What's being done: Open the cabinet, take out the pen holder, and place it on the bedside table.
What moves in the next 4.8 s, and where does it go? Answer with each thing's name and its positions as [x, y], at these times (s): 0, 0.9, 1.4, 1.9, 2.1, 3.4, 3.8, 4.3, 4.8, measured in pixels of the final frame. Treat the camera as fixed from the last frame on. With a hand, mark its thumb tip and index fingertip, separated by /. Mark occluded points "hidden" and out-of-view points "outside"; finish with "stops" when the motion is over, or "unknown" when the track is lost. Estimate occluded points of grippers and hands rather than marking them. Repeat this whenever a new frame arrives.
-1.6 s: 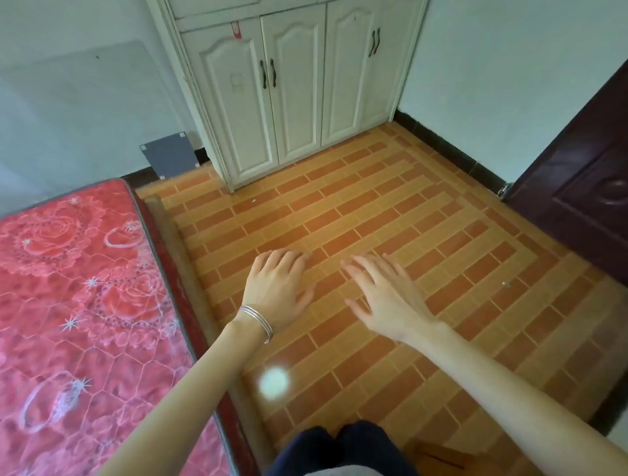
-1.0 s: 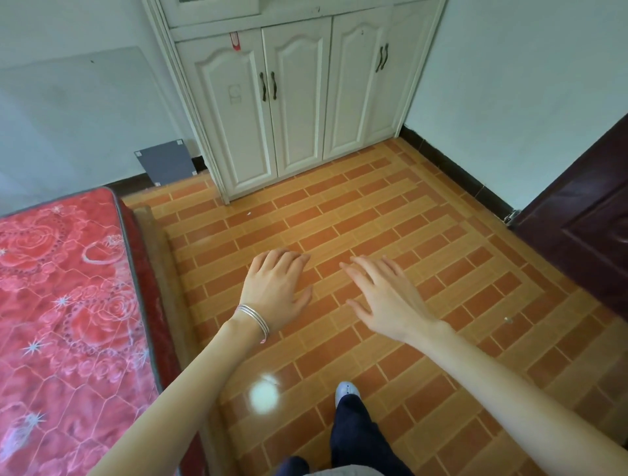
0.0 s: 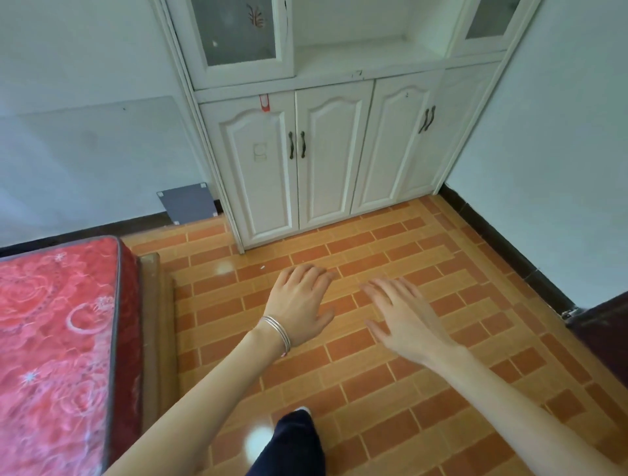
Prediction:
white glass cabinet door with red and yellow stickers: [235, 37] [235, 37] [235, 37] [235, 37] [235, 37] outside outside outside outside
left hand: [334, 306]/[328, 279] [334, 157]/[330, 137] [322, 104]/[318, 89] [295, 25]/[295, 9] [290, 0]/outside outside outside outside outside
right hand: [365, 321]/[364, 284] [355, 149]/[350, 134] [346, 103]/[339, 94] [323, 35]/[321, 30] [320, 17]/[316, 7] outside outside outside outside

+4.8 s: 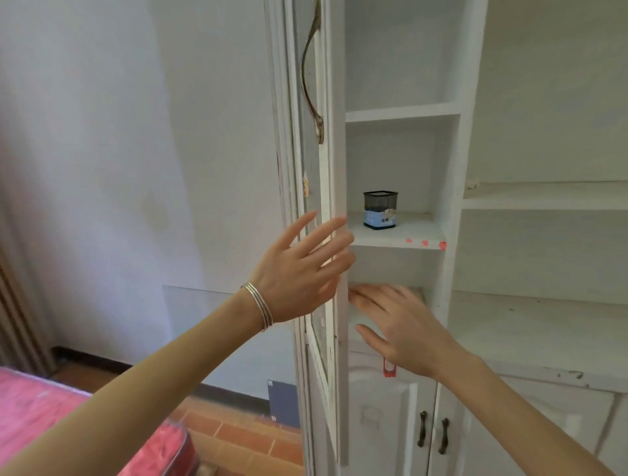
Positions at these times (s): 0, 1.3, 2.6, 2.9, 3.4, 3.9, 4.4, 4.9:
white glass cabinet door with red and yellow stickers: [316, 182] [249, 185] [249, 185] [249, 185] [249, 185] [249, 185] hidden hidden
black mesh pen holder with blue label: [380, 210] [380, 210] [379, 209] [372, 212] [367, 268] outside hidden hidden
left hand: [337, 266]/[343, 255] [330, 293]/[326, 276] [379, 224]/[358, 204] [371, 225]/[352, 208] [370, 305]/[330, 294] outside unknown
right hand: [357, 324]/[350, 295] [380, 280]/[375, 255] [388, 202]/[387, 194] [378, 202]/[381, 197] [365, 258]/[361, 251] outside unknown

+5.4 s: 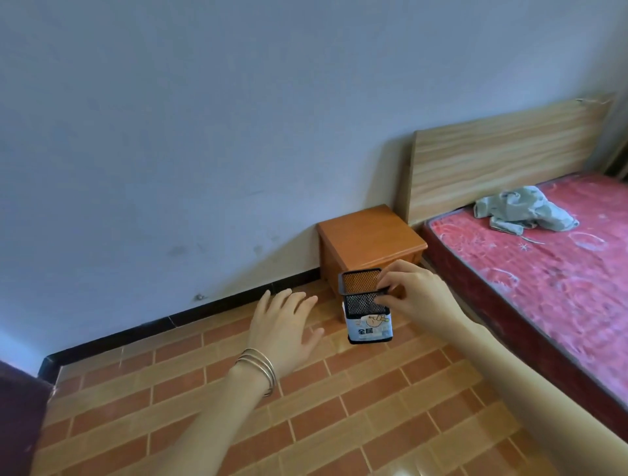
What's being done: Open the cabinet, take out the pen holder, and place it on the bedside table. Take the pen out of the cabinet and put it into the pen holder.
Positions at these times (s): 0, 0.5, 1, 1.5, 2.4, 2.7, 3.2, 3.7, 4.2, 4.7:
black mesh pen holder with blue label: [365, 306] [371, 213] [357, 167] [352, 171] [327, 207] [327, 206] [341, 175] [341, 175] hidden hidden
left hand: [321, 328]/[310, 307] [334, 235]/[326, 233] [334, 185]/[328, 176] [338, 185]/[330, 181] [329, 231]/[321, 224] [327, 226]/[320, 220] [344, 173]/[338, 174] [408, 141]/[410, 139] [468, 186]/[486, 189] [494, 253]/[535, 270]
right hand: [374, 300]/[378, 294] [374, 220]/[375, 217] [359, 175]/[360, 174] [354, 176]/[352, 177] [337, 217]/[334, 215] [339, 217]/[333, 213] [357, 172]/[355, 168] [422, 148]/[427, 143] [470, 205]/[491, 207] [479, 281]/[517, 296]

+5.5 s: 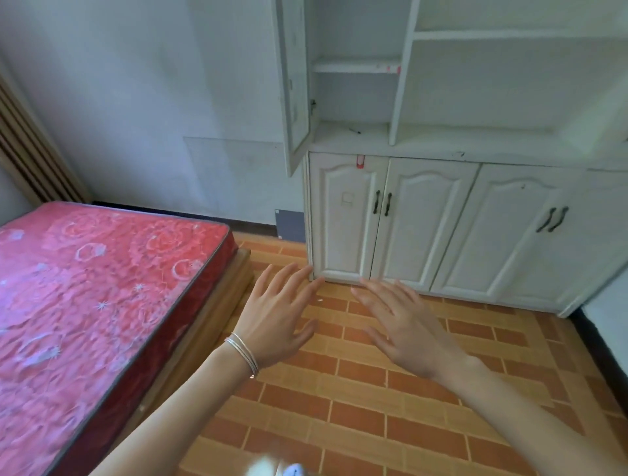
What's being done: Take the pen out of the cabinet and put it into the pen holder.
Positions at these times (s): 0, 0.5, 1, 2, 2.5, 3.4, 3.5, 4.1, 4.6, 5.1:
white and black pen: [354, 131] [354, 131] [354, 131] [354, 131] [354, 131] [368, 131] [367, 129] [356, 148] [319, 190] [289, 324]
left hand: [318, 321]/[319, 281] [324, 188]/[328, 165] [341, 164]/[343, 148] [346, 141]/[344, 132] [344, 151]/[340, 152] [348, 143]/[344, 142] [348, 143]/[344, 140] [350, 164]/[338, 164] [325, 208]/[304, 212] [322, 368]/[290, 392]
right hand: [362, 324]/[355, 290] [360, 194]/[359, 176] [374, 161]/[372, 150] [368, 127]/[365, 118] [359, 131]/[358, 125] [370, 129]/[370, 127] [370, 127]/[369, 125] [359, 144]/[360, 141] [321, 186]/[320, 178] [289, 319]/[284, 311]

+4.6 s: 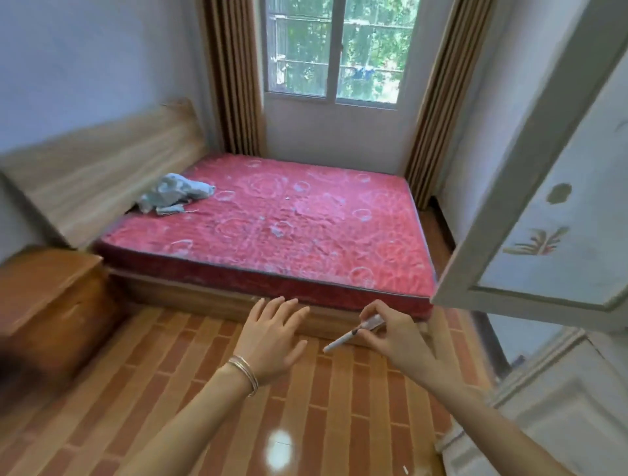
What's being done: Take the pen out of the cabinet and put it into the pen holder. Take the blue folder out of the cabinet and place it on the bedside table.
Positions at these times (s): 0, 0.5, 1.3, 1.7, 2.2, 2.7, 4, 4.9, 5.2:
white and black pen: [353, 334] [88, 309] outside outside outside outside hidden hidden hidden
left hand: [304, 345]/[302, 320] [18, 341]/[31, 322] outside outside outside outside outside outside [30, 385]/[14, 436]
right hand: [357, 333]/[363, 324] [89, 306]/[88, 296] outside outside outside outside outside outside outside

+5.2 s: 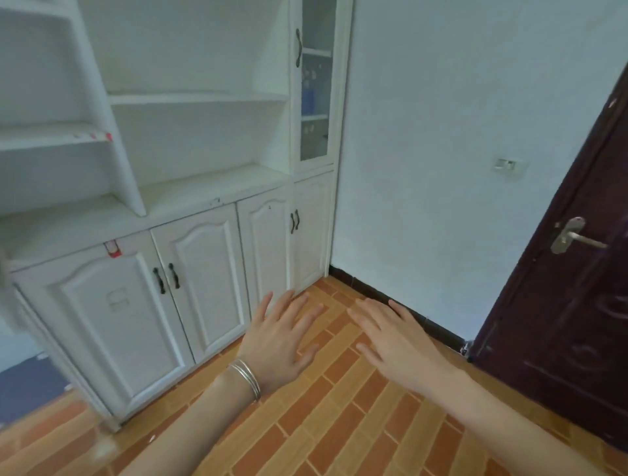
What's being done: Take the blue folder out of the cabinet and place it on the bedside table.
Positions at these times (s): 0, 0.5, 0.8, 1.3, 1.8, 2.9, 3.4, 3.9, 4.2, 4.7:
white glass cabinet door with small cartoon sticker cluster: [315, 83] [315, 83] [315, 83] [315, 83] [315, 83] [311, 65] [312, 65] [339, 68] [367, 72] [381, 77]
left hand: [319, 346]/[317, 309] [320, 234]/[315, 216] [311, 183]/[305, 170] [291, 125]/[288, 113] [286, 110]/[282, 102] [279, 109]/[278, 99] [280, 108]/[279, 99] [305, 110]/[304, 103] [330, 118]/[328, 111] [342, 120]/[337, 114]
right hand: [357, 345]/[353, 312] [343, 230]/[338, 221] [334, 187]/[329, 179] [313, 130]/[312, 123] [309, 116]/[306, 110] [296, 102]/[291, 97] [309, 102]/[310, 100] [329, 105]/[330, 100] [358, 103]/[358, 101] [376, 107]/[370, 108]

